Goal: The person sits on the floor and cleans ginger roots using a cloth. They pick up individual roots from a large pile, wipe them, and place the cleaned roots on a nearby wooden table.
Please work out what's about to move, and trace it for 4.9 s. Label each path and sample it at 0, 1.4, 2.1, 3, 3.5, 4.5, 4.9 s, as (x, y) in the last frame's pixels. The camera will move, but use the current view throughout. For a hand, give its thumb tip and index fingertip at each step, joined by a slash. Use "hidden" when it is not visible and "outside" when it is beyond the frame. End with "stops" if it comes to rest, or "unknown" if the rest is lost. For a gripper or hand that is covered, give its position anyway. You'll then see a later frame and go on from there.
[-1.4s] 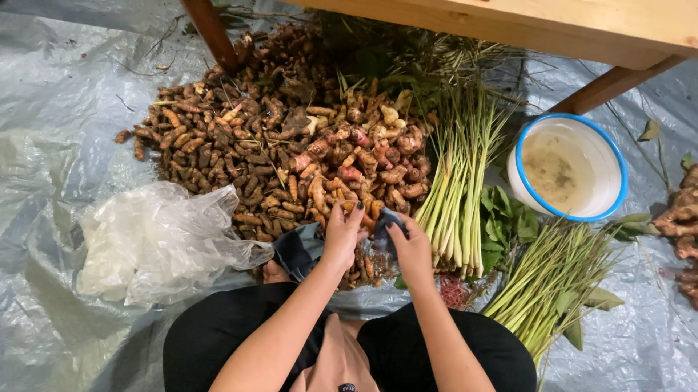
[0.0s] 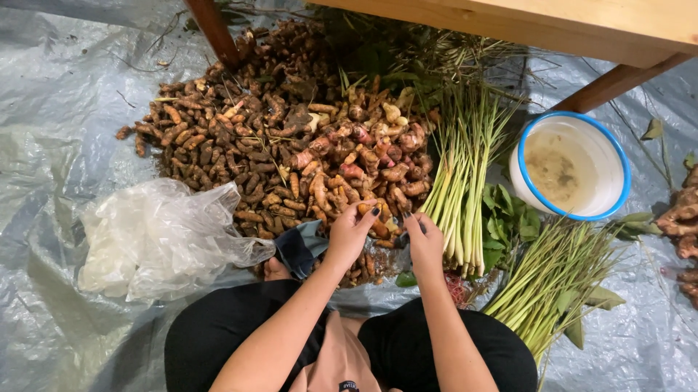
small blue cloth: (407, 231) (379, 256) (380, 254) (399, 221) (403, 224) (402, 224) (399, 228)
knobby orange root: (368, 209) (373, 218) (377, 221) (372, 219) (375, 226) (370, 219) (366, 219)
left hand: (376, 209)/(374, 204) (382, 221)/(385, 207) (382, 224)/(388, 213) (384, 220)/(380, 208) (385, 229)/(384, 219) (372, 218)/(375, 213) (365, 211)/(367, 209)
right hand: (406, 220)/(402, 229) (371, 254)/(377, 257) (369, 263)/(375, 260) (400, 223)/(399, 212) (397, 226)/(398, 213) (404, 222)/(401, 215) (400, 221)/(401, 216)

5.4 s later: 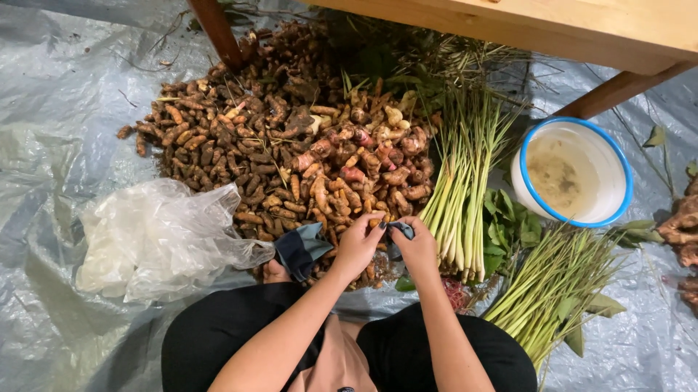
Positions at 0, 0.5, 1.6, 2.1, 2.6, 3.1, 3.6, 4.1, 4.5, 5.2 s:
small blue cloth: (400, 231) (399, 232) (407, 226) (396, 229) (392, 227) (390, 229) (389, 227) (389, 231) (385, 229) (388, 223)
right hand: (391, 231)/(395, 226) (390, 233)/(396, 231) (406, 223)/(411, 221) (401, 233)/(396, 223) (395, 230)/(397, 217) (397, 227)/(400, 226) (393, 230)/(399, 223) (391, 236)/(393, 230) (386, 234)/(392, 239) (392, 231)/(393, 231)

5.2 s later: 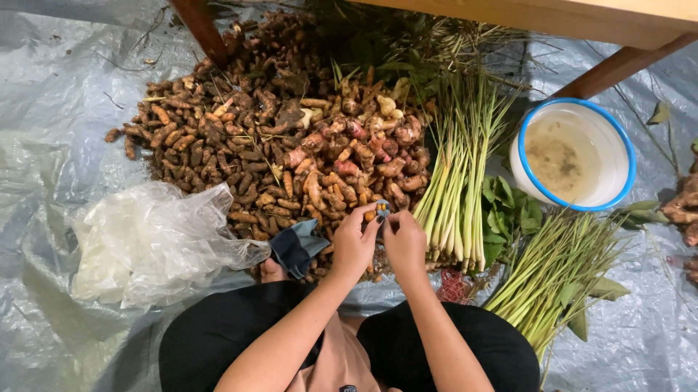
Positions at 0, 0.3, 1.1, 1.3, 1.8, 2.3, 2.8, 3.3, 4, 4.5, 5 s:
small blue cloth: (383, 213) (388, 216) (397, 209) (398, 211) (388, 219) (389, 218) (387, 229) (381, 225) (376, 222) (382, 219) (391, 227)
right hand: (387, 222)/(388, 221) (393, 220)/(399, 223) (404, 214)/(407, 203) (404, 212)/(406, 206) (387, 220)/(388, 205) (390, 227)/(386, 204) (399, 212)/(386, 212) (394, 213)/(385, 207) (386, 216)/(381, 203) (389, 219)/(396, 197) (406, 221)/(394, 220)

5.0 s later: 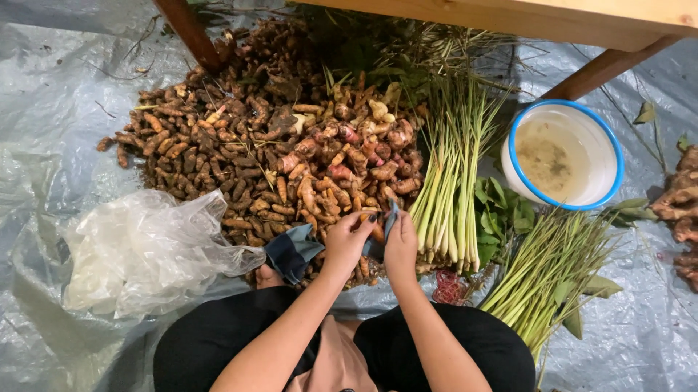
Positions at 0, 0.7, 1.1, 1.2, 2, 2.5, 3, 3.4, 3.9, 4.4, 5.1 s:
small blue cloth: (385, 229) (393, 216) (388, 203) (387, 204) (383, 213) (402, 207) (388, 219) (409, 211) (362, 209) (359, 243) (414, 164)
knobby orange root: (373, 226) (372, 206) (377, 222) (377, 225) (370, 211) (369, 213) (368, 232) (371, 226) (347, 208) (341, 203) (421, 117)
left hand: (375, 220)/(375, 215) (355, 213)/(349, 215) (383, 233)/(369, 218) (384, 232)/(370, 221) (357, 216)/(354, 211) (358, 217)/(359, 216) (368, 218)/(371, 233) (369, 224)/(373, 230) (347, 209)/(352, 214) (340, 198)/(343, 193) (357, 190)/(361, 203)
right hand: (400, 222)/(388, 221) (409, 219)/(403, 211) (392, 212)/(392, 198) (395, 210)/(390, 199) (395, 212)/(387, 207) (413, 214)/(410, 205) (394, 211)/(394, 208) (423, 207)/(420, 209) (365, 232)/(351, 222) (364, 229)/(359, 225) (422, 144)/(414, 150)

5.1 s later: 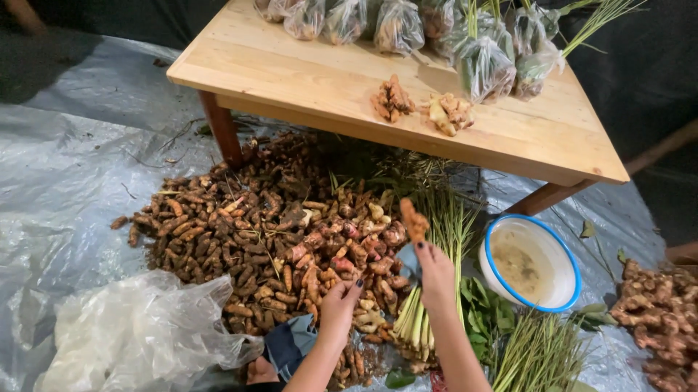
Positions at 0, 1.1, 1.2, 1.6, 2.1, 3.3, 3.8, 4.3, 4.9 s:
small blue cloth: (409, 260) (414, 145) (418, 151) (425, 260) (393, 344) (405, 308) (368, 309) (400, 314) (380, 303)
knobby orange root: (413, 221) (420, 108) (422, 116) stops
slender brown-orange root: hidden hidden hidden hidden (346, 293) (365, 323) (361, 317) (357, 311) (359, 318)
left hand: (359, 281)/(362, 293) (375, 296)/(375, 291) (372, 295)/(374, 291) (351, 284)/(354, 291) (350, 292)/(351, 285) (372, 315)/(372, 309) (363, 310)/(366, 309) (351, 299)/(358, 305) (361, 309)/(369, 304)
right hand: (417, 244)/(408, 248) (419, 127)/(427, 139) (426, 134)/(426, 144) (424, 259)/(428, 249) (394, 329)/(394, 326) (410, 312)/(413, 302) (370, 330)/(361, 319) (406, 322)/(407, 314) (381, 323)/(372, 313)

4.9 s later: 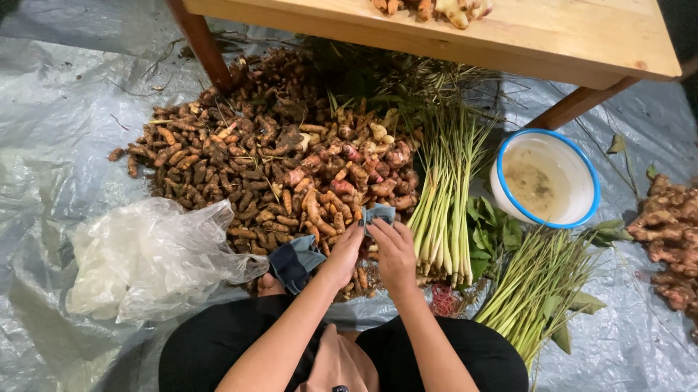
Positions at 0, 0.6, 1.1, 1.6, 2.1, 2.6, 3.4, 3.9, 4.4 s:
small blue cloth: (378, 216) (401, 214) (404, 228) (356, 233) (372, 240) (364, 239) (356, 235) (385, 220) (347, 252)
left hand: (363, 223)/(371, 219) (361, 219)/(365, 221) (361, 222)/(369, 232) (343, 216)/(360, 218) (360, 218)/(362, 222) (345, 214)/(346, 217) (342, 222)/(356, 224) (358, 212)/(373, 214) (336, 217)/(341, 216)
right hand: (380, 234)/(370, 224) (399, 233)/(395, 221) (410, 231)/(411, 217) (363, 251)/(354, 242) (377, 240)/(372, 226) (362, 255)/(353, 247) (363, 254)/(351, 240) (392, 235)/(386, 217) (365, 266)/(346, 258)

